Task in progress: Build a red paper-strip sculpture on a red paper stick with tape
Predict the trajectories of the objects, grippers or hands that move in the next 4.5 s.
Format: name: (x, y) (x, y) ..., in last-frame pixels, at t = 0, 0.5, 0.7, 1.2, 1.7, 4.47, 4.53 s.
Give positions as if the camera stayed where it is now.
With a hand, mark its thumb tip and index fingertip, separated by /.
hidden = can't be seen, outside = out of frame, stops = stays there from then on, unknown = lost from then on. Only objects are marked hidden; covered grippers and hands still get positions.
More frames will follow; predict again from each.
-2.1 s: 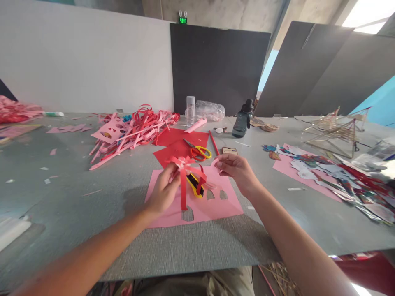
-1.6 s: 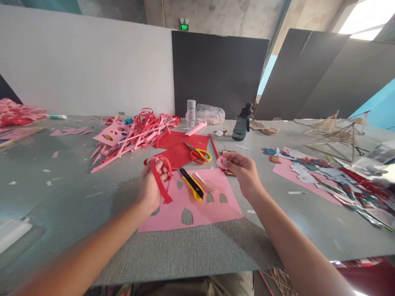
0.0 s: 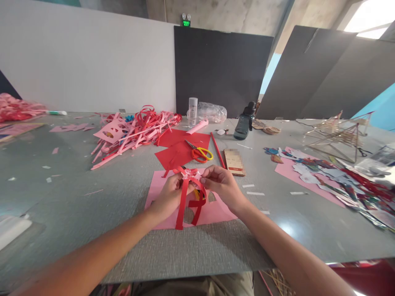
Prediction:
red paper-strip bundle on a pink tube: (189, 179) (187, 179) (188, 180) (170, 166) (166, 165) (171, 167) (172, 168)
red paper stick: (217, 150) (217, 150) (217, 150) (212, 145) (215, 142) hidden hidden
small pink paper cutout: (199, 176) (215, 177) (213, 175) (213, 175) (213, 175) hidden hidden
left hand: (201, 185)/(194, 185) (193, 182)/(189, 186) (188, 184)/(188, 189) (177, 166)/(180, 168) (170, 160)/(172, 162) (172, 161)/(170, 161) (175, 161)/(174, 164)
right hand: (200, 180)/(205, 178) (219, 177)/(215, 177) (221, 167)/(216, 166) (210, 154)/(213, 151) (216, 151)/(218, 154) (202, 182)/(193, 182) (198, 181)/(193, 180)

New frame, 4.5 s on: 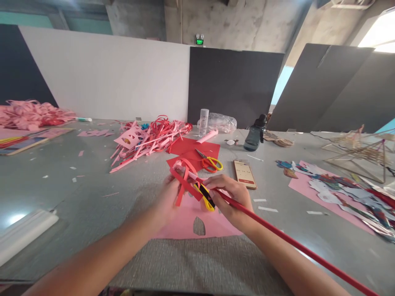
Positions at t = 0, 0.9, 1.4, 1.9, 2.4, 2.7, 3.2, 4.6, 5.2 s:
red paper-strip bundle on a pink tube: (185, 176) (189, 161) (138, 106) (189, 180) (190, 182) (190, 180) (191, 176) stops
red paper stick: (272, 228) (223, 185) (157, 121) (173, 178) (176, 185) (178, 182) (172, 180) stops
left hand: (188, 169)/(187, 172) (206, 172)/(205, 168) (155, 119)/(159, 117) (187, 185)/(188, 187) (186, 189)/(193, 186) (187, 187)/(193, 183) stops
right hand: (211, 191)/(205, 190) (217, 173)/(214, 174) (217, 183)/(215, 183) (225, 189)/(221, 193) (223, 193)/(221, 194) (225, 189)/(222, 189) (221, 186)/(223, 178) (215, 192)/(214, 182) (214, 196)/(214, 181)

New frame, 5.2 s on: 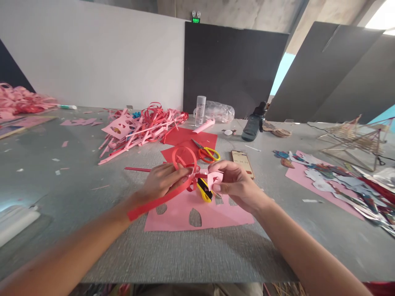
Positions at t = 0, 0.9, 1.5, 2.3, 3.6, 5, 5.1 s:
red paper-strip bundle on a pink tube: (187, 167) (187, 168) (190, 172) (187, 168) (189, 170) (179, 165) (178, 165)
red paper stick: (165, 172) (167, 174) (171, 178) (169, 176) (174, 180) (179, 173) (179, 171)
small pink paper cutout: (214, 179) (209, 180) (203, 184) (200, 175) (202, 178) (189, 172) (186, 173)
left hand: (186, 177)/(190, 173) (186, 180)/(190, 176) (189, 185)/(195, 179) (187, 178)/(194, 174) (193, 180)/(195, 179) (179, 175)/(183, 178) (178, 174)/(182, 178)
right hand: (212, 188)/(213, 172) (215, 182)/(213, 178) (209, 185)/(203, 182) (207, 180)/(206, 173) (205, 182)/(203, 179) (209, 189)/(215, 163) (207, 195)/(216, 162)

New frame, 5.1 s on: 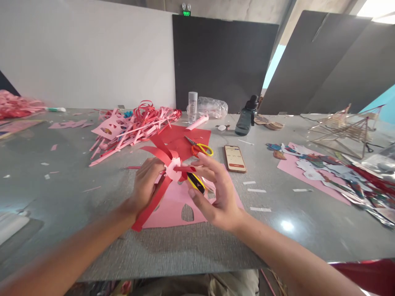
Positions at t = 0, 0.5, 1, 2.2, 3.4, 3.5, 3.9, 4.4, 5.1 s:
red paper-strip bundle on a pink tube: (165, 163) (160, 165) (171, 174) (174, 170) (183, 170) (181, 170) (180, 170) (182, 170) (188, 168)
red paper stick: (167, 169) (177, 167) (185, 178) (193, 178) (198, 178) (196, 183) (193, 183) (193, 183) (197, 189)
small pink paper cutout: (174, 169) (169, 172) (185, 179) (185, 174) (192, 173) (190, 174) (190, 173) (191, 173) (192, 179)
left hand: (166, 171)/(170, 175) (168, 169)/(173, 165) (173, 179)/(178, 184) (176, 176)/(182, 177) (180, 182)/(180, 182) (183, 183)/(182, 184) (185, 179)/(184, 184) (184, 179)/(184, 186) (190, 184)/(192, 186)
right hand: (193, 190)/(198, 156) (189, 200)/(190, 171) (191, 195)/(192, 167) (188, 182)/(192, 163) (192, 180)/(197, 159) (192, 181)/(196, 159) (191, 180)/(194, 163) (193, 179)/(195, 164) (194, 175)/(203, 162)

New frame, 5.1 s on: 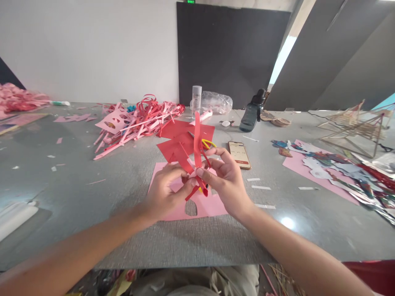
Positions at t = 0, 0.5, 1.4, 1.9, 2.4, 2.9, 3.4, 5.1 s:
red paper-strip bundle on a pink tube: (193, 163) (187, 159) (124, 144) (154, 123) (139, 142) (158, 150) (159, 155) (171, 121)
red paper stick: (201, 184) (182, 167) (147, 141) (162, 132) (153, 149) (160, 150) (157, 154) (180, 136)
small pink paper cutout: (196, 173) (184, 160) hidden hidden hidden hidden hidden hidden
left hand: (194, 178)/(196, 181) (180, 165)/(176, 176) (119, 124)/(125, 143) (167, 145)/(171, 143) (151, 136)/(151, 144) (167, 145)/(170, 160) (166, 147)/(164, 149) unknown
right hand: (199, 169)/(208, 156) (214, 170)/(206, 151) (203, 165)/(197, 154) (195, 170)/(195, 182) (187, 178)/(192, 189) (187, 178)/(193, 191) (186, 176)/(194, 188) (195, 164)/(193, 172)

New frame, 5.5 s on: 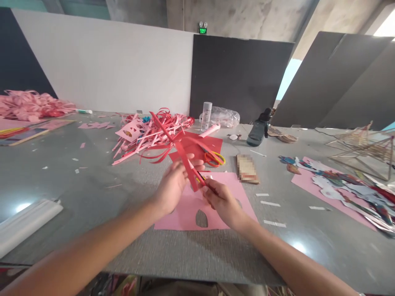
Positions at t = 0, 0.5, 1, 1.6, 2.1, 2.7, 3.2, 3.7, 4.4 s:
red paper-strip bundle on a pink tube: (178, 150) (182, 163) (180, 161) (183, 160) (163, 163) (160, 162) (160, 162) (172, 160) (181, 165)
red paper stick: (185, 158) (182, 163) (181, 160) (185, 163) (176, 174) (180, 176) (182, 175) (193, 169) (202, 171)
left hand: (191, 162)/(193, 158) (193, 161)/(190, 172) (190, 159)/(191, 164) (188, 159)/(186, 160) (166, 145)/(163, 139) (142, 130)/(143, 133) (138, 129)/(136, 141) (162, 141)/(159, 144) (163, 143)/(164, 143)
right hand: (202, 185)/(203, 194) (201, 191)/(208, 201) (202, 183)/(206, 195) (202, 186)/(208, 198) (199, 197)/(205, 204) (203, 195)/(206, 202) (203, 192)/(203, 196) (216, 181)/(216, 188) (227, 172)/(224, 176)

